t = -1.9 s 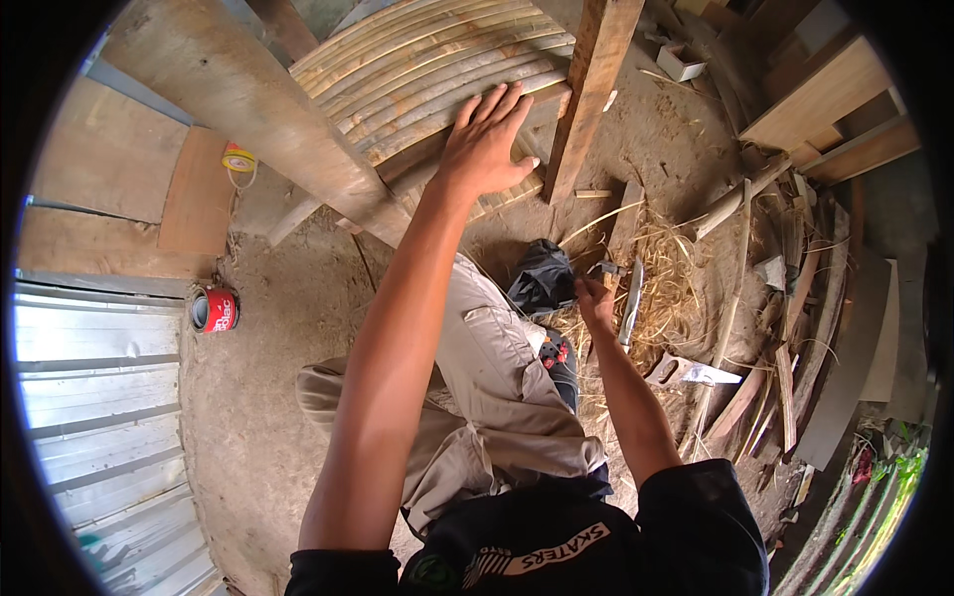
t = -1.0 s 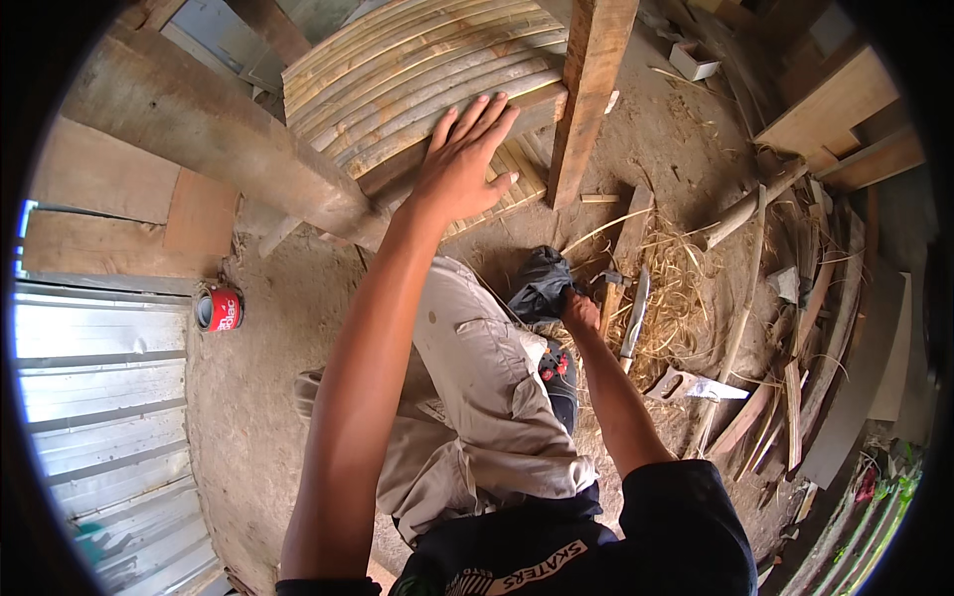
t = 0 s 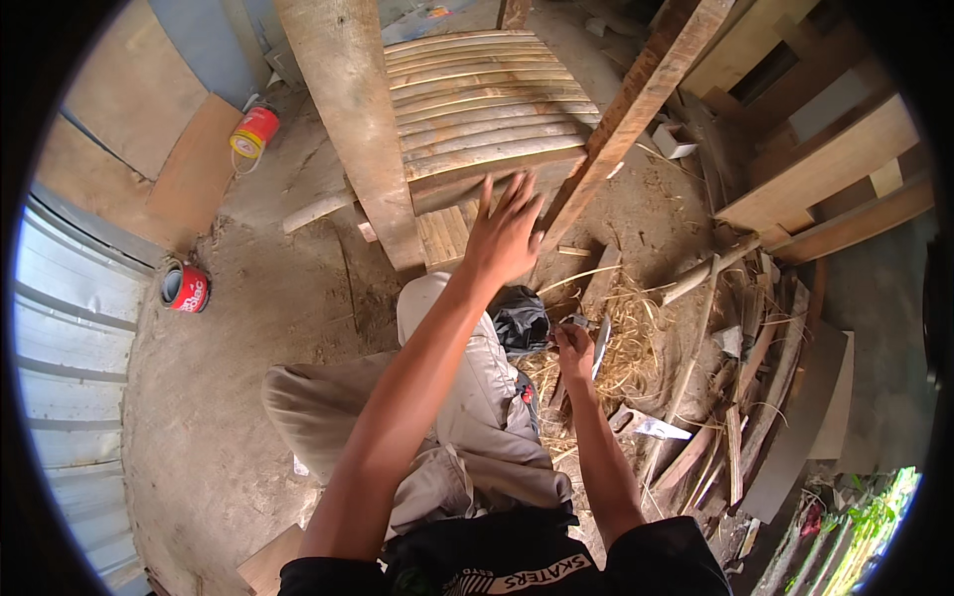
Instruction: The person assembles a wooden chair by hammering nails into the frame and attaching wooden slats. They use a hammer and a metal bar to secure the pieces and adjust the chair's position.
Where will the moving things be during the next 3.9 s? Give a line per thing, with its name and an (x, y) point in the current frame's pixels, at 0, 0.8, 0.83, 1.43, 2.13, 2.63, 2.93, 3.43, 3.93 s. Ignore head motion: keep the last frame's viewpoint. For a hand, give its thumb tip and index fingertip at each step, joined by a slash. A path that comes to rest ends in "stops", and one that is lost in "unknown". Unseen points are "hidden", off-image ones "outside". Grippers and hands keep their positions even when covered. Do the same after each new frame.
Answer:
claw hammer with wooden handle: (575, 323) (575, 323) (575, 323) (570, 349) (580, 330) (600, 209) (594, 163) (587, 160) (597, 155)
small metal nail: (559, 328) (529, 338) (529, 339) (562, 183) (557, 140) stops
left hand: (539, 232)/(539, 193) (521, 336)/(524, 335) (520, 333)/(523, 333) (563, 190)/(560, 182) (561, 141)/(554, 136) stops
right hand: (558, 328)/(558, 325) (542, 347)/(544, 340) (547, 350)/(552, 344) (556, 366)/(562, 370) (564, 352)/(564, 358) (588, 255)/(586, 251) (592, 214)/(594, 215) (594, 201)/(599, 209) (596, 197)/(599, 209)

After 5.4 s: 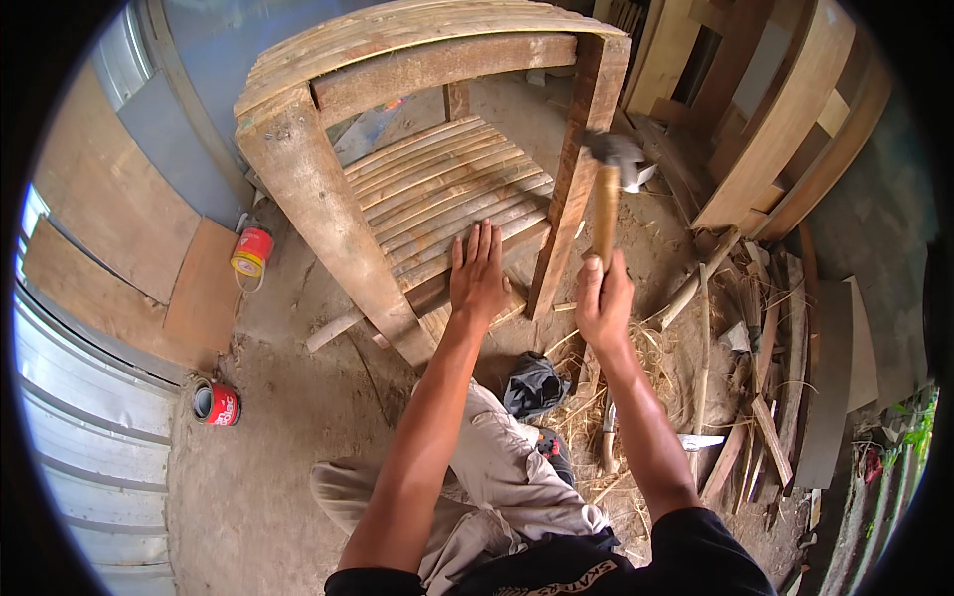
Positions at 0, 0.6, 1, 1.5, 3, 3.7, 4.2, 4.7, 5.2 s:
claw hammer with wooden handle: (605, 201) (596, 230) (652, 210) (600, 233) (555, 241) (551, 228) (556, 359) (565, 386) (568, 398)
left hand: (504, 280)/(494, 227) (505, 282)/(488, 227) (497, 287)/(485, 231) (492, 294)/(476, 243) (469, 300)/(467, 255) (465, 302)/(465, 256) (463, 306)/(465, 263) (296, 314)/(292, 311) (451, 376)/(426, 355)
right hand: (585, 266)/(586, 271) (577, 259)/(576, 265) (593, 250)/(587, 257) (585, 263)/(580, 272) (551, 277)/(554, 294) (550, 268)/(559, 291) (553, 380)/(555, 396) (565, 395)/(579, 388) (599, 426)/(605, 423)

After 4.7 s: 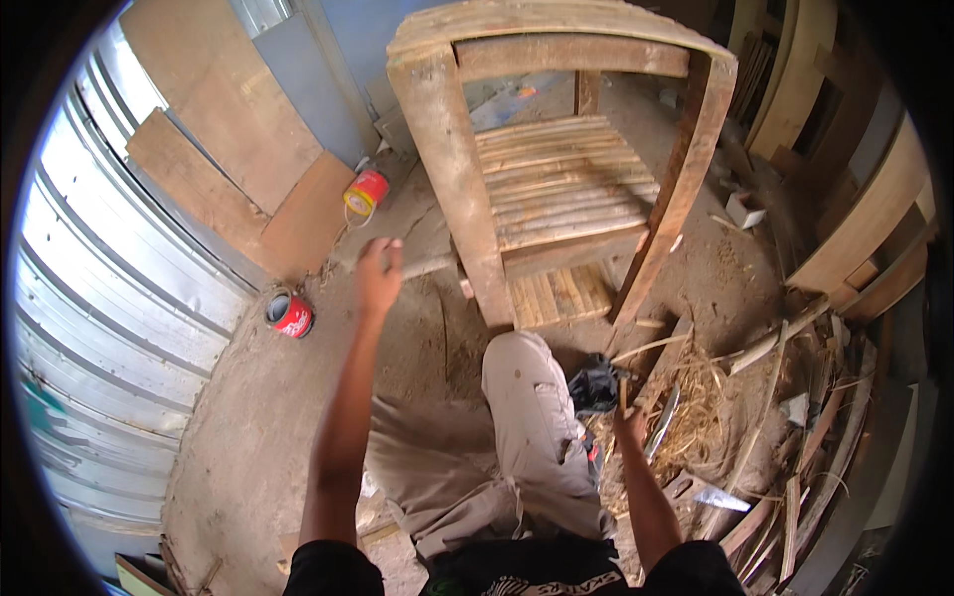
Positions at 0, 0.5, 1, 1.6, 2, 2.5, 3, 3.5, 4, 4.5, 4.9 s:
hand saw with wooden handle: (708, 493) (708, 493) (708, 493) (714, 453) (798, 353) (490, 332) (489, 357) (480, 369) (478, 349) (491, 356) (476, 318)
left hand: (397, 243)/(394, 241) (520, 343)/(504, 316) (594, 406)/(594, 394) (584, 399)/(591, 388) (452, 249)/(444, 239) (460, 257)/(455, 259) (454, 263)/(448, 261) (448, 258)/(443, 256) (455, 259)/(451, 256) stops
right hand: (620, 408)/(636, 405) (641, 447)/(647, 446) (665, 473)/(680, 472) (726, 436)/(715, 445) (759, 410)/(765, 399) (500, 494)/(516, 487) (483, 465)/(495, 468) (480, 474)/(488, 462) (472, 454)/(483, 457) (487, 461)/(495, 460) (478, 429)/(484, 429)

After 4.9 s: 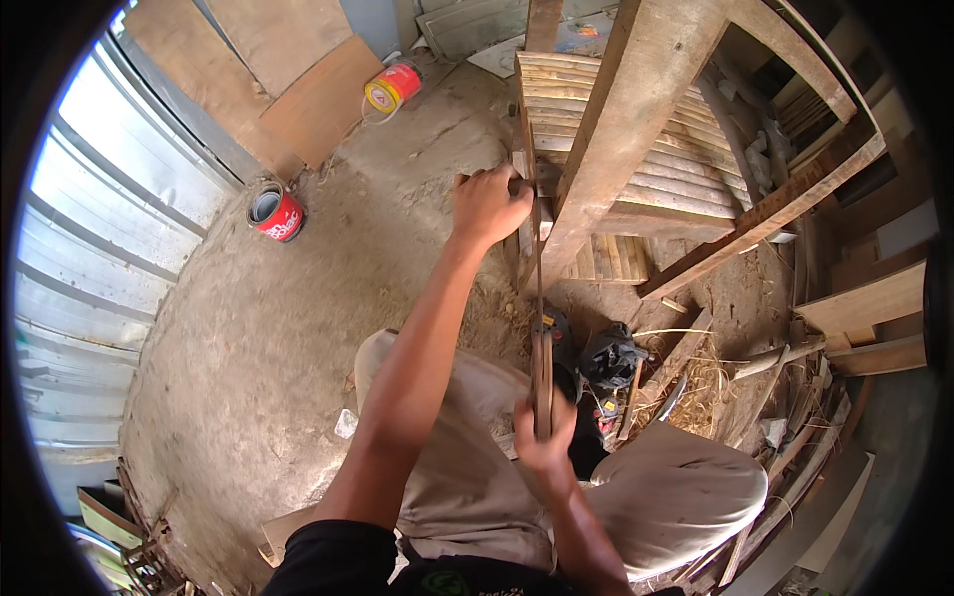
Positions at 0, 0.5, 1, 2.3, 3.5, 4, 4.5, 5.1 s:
hand saw with wooden handle: (538, 268) (535, 279) (538, 246) (534, 257) (529, 218) (536, 187) (538, 205) (535, 199)
left hand: (524, 192)/(514, 184) (517, 189)/(509, 180) (519, 195)/(509, 186) (501, 174)/(485, 193) (493, 175)/(477, 193) (498, 174)/(482, 195) (507, 175)/(492, 195) (511, 178)/(494, 196)
right hand: (520, 405)/(526, 405) (515, 396)/(520, 399) (518, 371)/(522, 371) (520, 377)/(523, 379) (496, 326)/(502, 329) (519, 306)/(521, 312) (524, 327)/(528, 336) (530, 308)/(531, 318)

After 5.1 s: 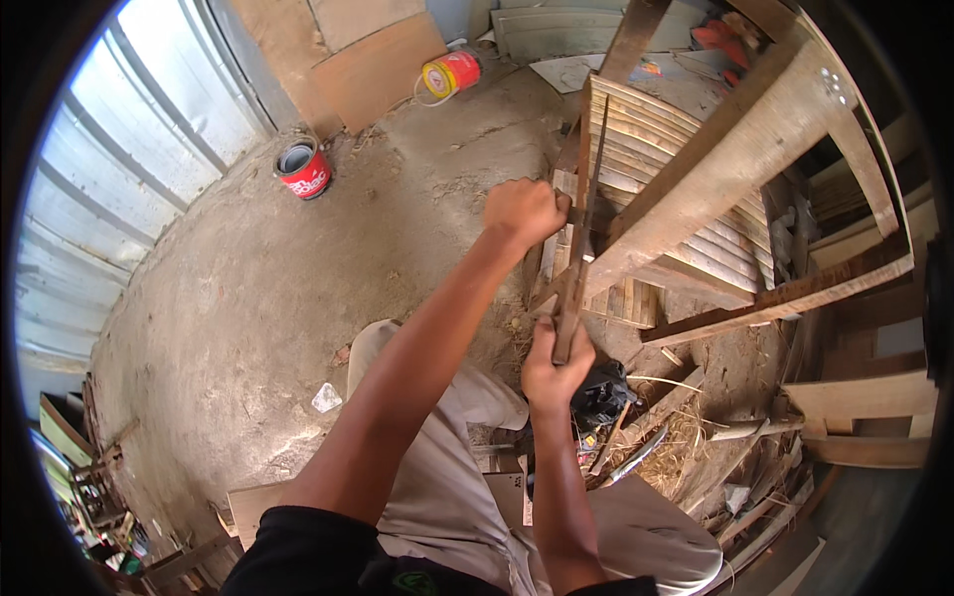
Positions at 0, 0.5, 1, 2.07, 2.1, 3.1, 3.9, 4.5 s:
hand saw with wooden handle: (586, 231) (583, 241) (584, 245) (566, 262) (565, 263) (554, 284) (566, 255) (580, 237)
left hand: (558, 199)/(537, 212) (561, 196)/(538, 210) (561, 198)/(540, 210) (544, 195)/(520, 211) (546, 193)/(522, 209) (546, 194)/(521, 209) (535, 213)/(536, 205) (540, 214)/(542, 213)
right hand: (549, 333)/(546, 343) (548, 336)/(547, 347) (548, 347)/(548, 351) (533, 332)/(534, 336) (534, 332)/(536, 337) (511, 378)/(518, 370) (535, 342)/(533, 355) (537, 332)/(532, 345)

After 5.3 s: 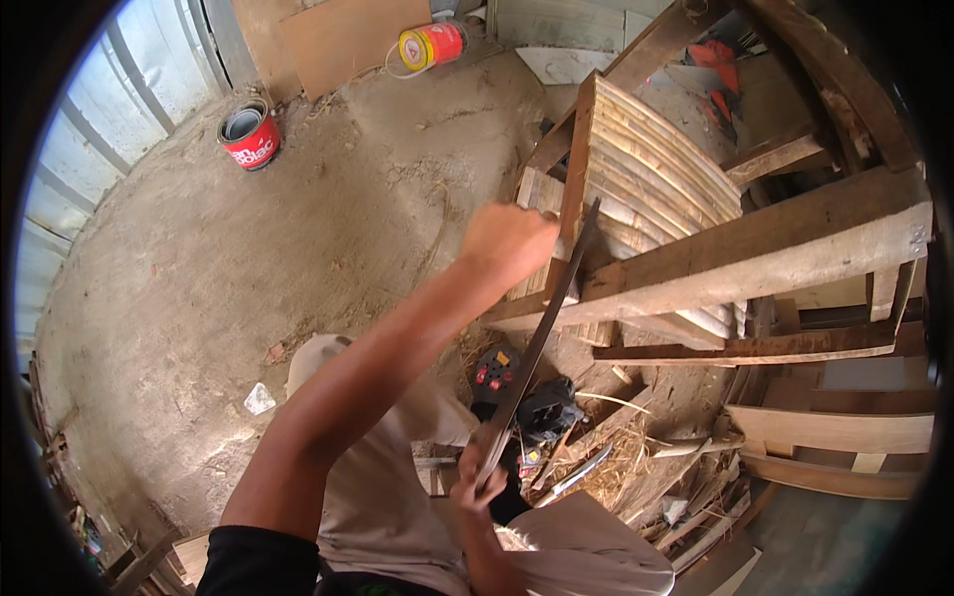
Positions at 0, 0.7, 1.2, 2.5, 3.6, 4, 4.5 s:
hand saw with wooden handle: (541, 340) (557, 290) (539, 309) (563, 252) (558, 282) (549, 324) (532, 363)
right hand: (475, 458)/(473, 454) (495, 398)/(485, 403) (480, 425)/(476, 426) (506, 370)/(500, 383) (509, 403)/(503, 415) (504, 435)/(503, 433) (487, 468)/(488, 467)

